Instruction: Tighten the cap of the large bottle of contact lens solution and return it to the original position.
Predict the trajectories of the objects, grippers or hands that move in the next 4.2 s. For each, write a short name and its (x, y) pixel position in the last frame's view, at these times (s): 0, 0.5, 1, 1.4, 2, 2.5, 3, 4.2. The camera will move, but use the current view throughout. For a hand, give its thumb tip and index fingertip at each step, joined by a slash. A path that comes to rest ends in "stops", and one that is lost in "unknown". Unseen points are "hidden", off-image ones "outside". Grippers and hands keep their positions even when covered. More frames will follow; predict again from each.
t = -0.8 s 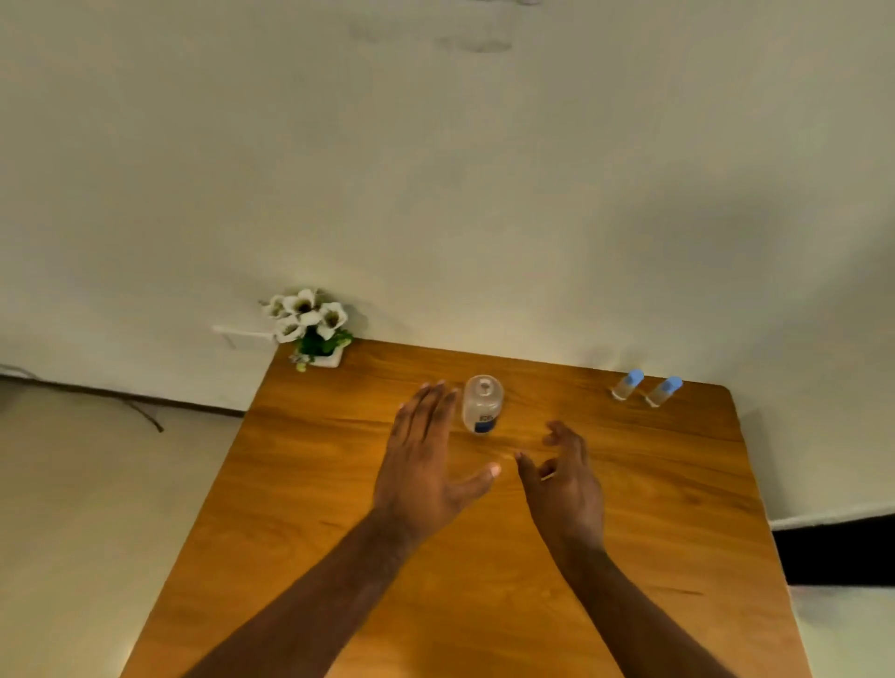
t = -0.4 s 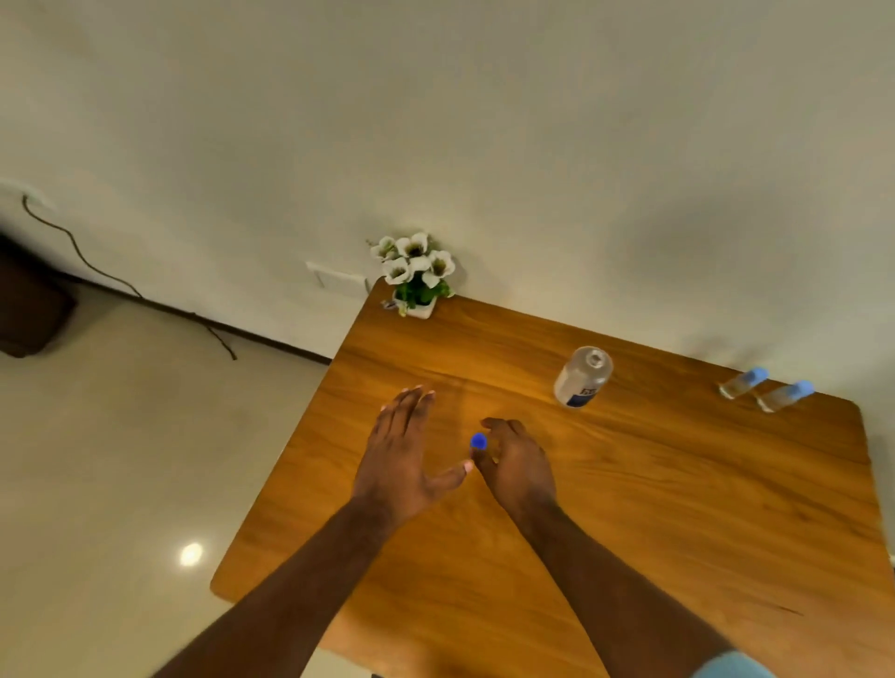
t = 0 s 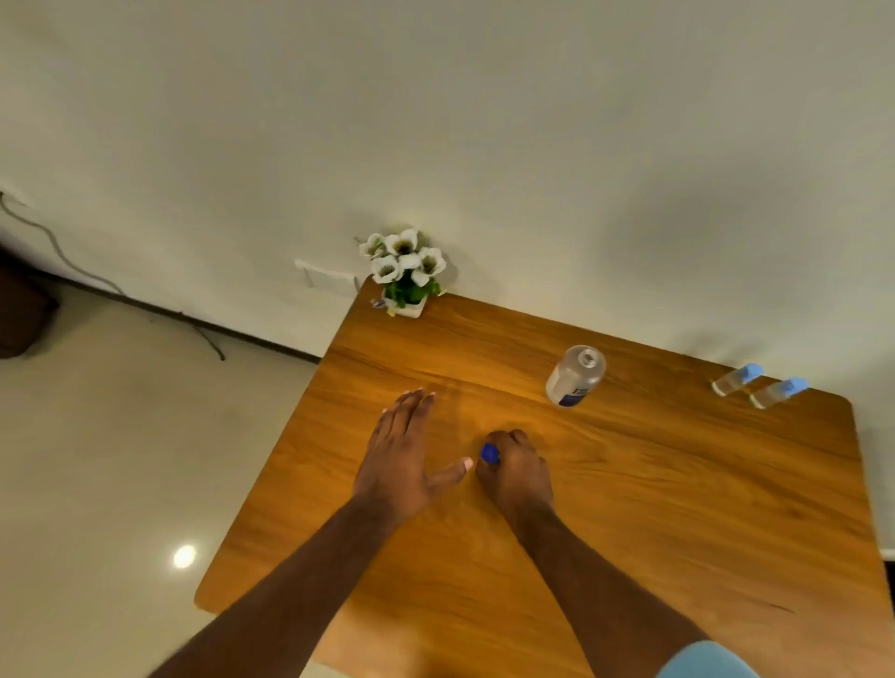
large clear contact lens solution bottle: (575, 377) (575, 377) (581, 366) (622, 295) (893, 48) outside outside (559, 208)
blue bottle cap: (489, 453) (646, 448) (661, 407) (735, 227) hidden hidden hidden (609, 56)
left hand: (470, 457)/(432, 388) (599, 407)/(552, 348) (607, 391)/(579, 346) (658, 329)/(629, 260) outside unknown
right hand: (482, 458)/(488, 442) (636, 458)/(647, 433) (651, 416)/(667, 397) (737, 246)/(726, 208) unknown

